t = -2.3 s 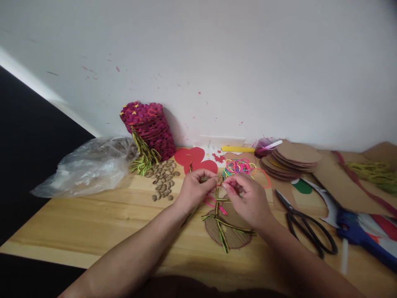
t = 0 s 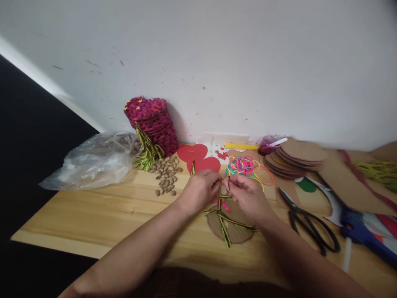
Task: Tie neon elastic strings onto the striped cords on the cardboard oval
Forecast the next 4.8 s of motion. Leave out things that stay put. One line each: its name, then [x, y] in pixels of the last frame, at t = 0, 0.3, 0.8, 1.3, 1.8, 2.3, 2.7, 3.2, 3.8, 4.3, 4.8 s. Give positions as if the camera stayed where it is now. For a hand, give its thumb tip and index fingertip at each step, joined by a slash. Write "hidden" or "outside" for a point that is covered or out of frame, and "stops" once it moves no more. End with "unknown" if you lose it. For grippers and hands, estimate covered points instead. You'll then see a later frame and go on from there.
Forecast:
left hand: [219, 182]/[222, 184] [225, 189]/[229, 192] [223, 178]/[224, 178] [220, 181]/[221, 183] [227, 192]/[229, 195] [224, 178]/[223, 179] [221, 179]/[220, 181] [221, 184]/[221, 185] [223, 178]/[220, 178] stops
right hand: [225, 182]/[227, 187] [232, 179]/[231, 182] [225, 187]/[228, 189] [226, 186]/[225, 190] [231, 181]/[231, 184] [222, 186]/[223, 186] [231, 188]/[222, 188] [232, 186]/[221, 187] [229, 186]/[224, 186] [230, 180]/[228, 178] [237, 180]/[232, 164]

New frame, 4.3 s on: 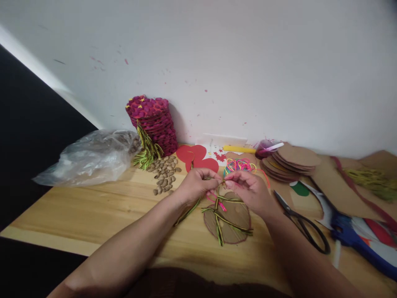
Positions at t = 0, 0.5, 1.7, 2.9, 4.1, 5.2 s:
left hand: [223, 181]/[221, 182] [223, 180]/[220, 182] [222, 181]/[220, 182] [223, 178]/[219, 180] [221, 177]/[222, 177] [214, 177]/[215, 180]
right hand: [228, 182]/[226, 179] [235, 181]/[231, 166] [230, 183]/[227, 183] [228, 186]/[226, 181] [224, 189]/[226, 188] [222, 185]/[222, 183]

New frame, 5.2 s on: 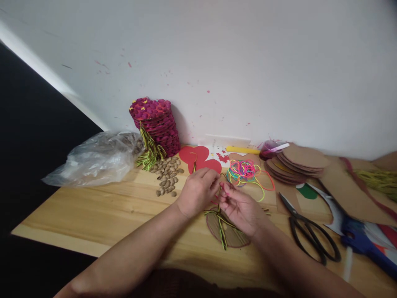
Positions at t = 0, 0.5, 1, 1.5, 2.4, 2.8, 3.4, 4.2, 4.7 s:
short yellow-black striped cord: [221, 186] [222, 185] [227, 188] [226, 183] [221, 186] [222, 188] [228, 190] [229, 187] [229, 185]
left hand: [217, 179]/[217, 182] [219, 183]/[217, 186] [226, 193]/[227, 197] [222, 181]/[223, 182] [221, 191]/[220, 195] [220, 195]/[222, 196] [228, 191]/[229, 191] [226, 186]/[228, 187] [221, 184]/[224, 184]
right hand: [224, 187]/[225, 185] [223, 187]/[225, 191] [232, 184]/[231, 186] [223, 191]/[227, 194] [229, 187]/[224, 189] [229, 189]/[223, 191] [226, 193]/[227, 193] [229, 192]/[231, 195] [231, 191]/[231, 191]

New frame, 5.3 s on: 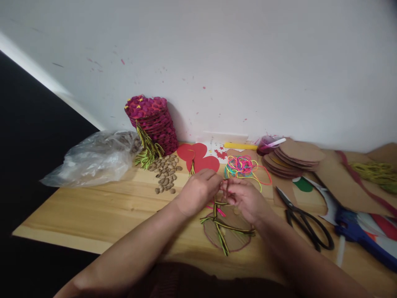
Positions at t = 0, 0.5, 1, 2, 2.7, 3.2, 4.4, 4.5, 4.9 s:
left hand: [221, 183]/[218, 187] [220, 192]/[223, 195] [226, 185]/[226, 185] stops
right hand: [225, 189]/[226, 189] [226, 188]/[226, 191] [229, 192]/[229, 189] [227, 181]/[224, 179] [228, 183]/[223, 179] stops

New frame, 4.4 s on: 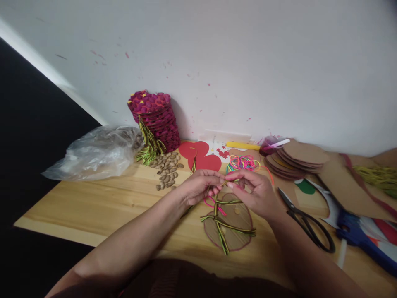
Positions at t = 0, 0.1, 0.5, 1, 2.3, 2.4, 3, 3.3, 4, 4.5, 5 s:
short yellow-black striped cord: [228, 181] [228, 181] [227, 182] [227, 182] [221, 186] [220, 187] [222, 189] [222, 188] [229, 182] [230, 177] [229, 175]
left hand: [226, 182]/[226, 182] [227, 183]/[227, 182] [227, 183]/[227, 183] [227, 184]/[228, 183] [228, 194]/[224, 196] [229, 197]/[223, 199] [230, 200]/[223, 201] [228, 199]/[221, 200] [227, 183]/[224, 184] [228, 177]/[224, 180] [226, 175]/[225, 176]
right hand: [230, 184]/[225, 180] [230, 184]/[225, 181] [231, 183]/[226, 180] [230, 183]/[228, 180] [233, 187]/[225, 188] [233, 188]/[223, 191] [232, 191]/[227, 194] [232, 191]/[226, 195] [237, 174]/[232, 172] [237, 176]/[235, 174] [234, 177]/[230, 178]

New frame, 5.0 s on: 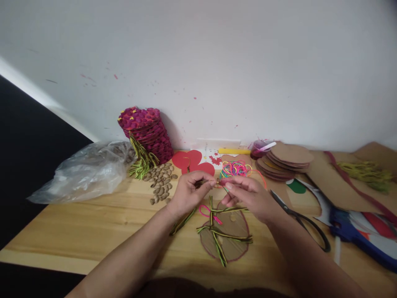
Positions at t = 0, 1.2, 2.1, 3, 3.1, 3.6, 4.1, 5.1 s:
short yellow-black striped cord: [220, 182] [221, 185] [223, 190] [223, 186] [221, 181] [223, 186] [222, 181] [215, 191]
left hand: [216, 183]/[216, 183] [220, 186]/[219, 190] [221, 187]/[219, 193] [218, 182]/[217, 188] [216, 180]/[215, 186] [219, 184]/[217, 190] [208, 171]/[208, 169] [210, 171]/[219, 171]
right hand: [224, 184]/[221, 185] [222, 182]/[226, 187] [238, 170]/[239, 177] [233, 174]/[235, 174] [227, 179]/[230, 177] [220, 192]/[216, 182] [231, 176]/[235, 182] [225, 189]/[225, 194]

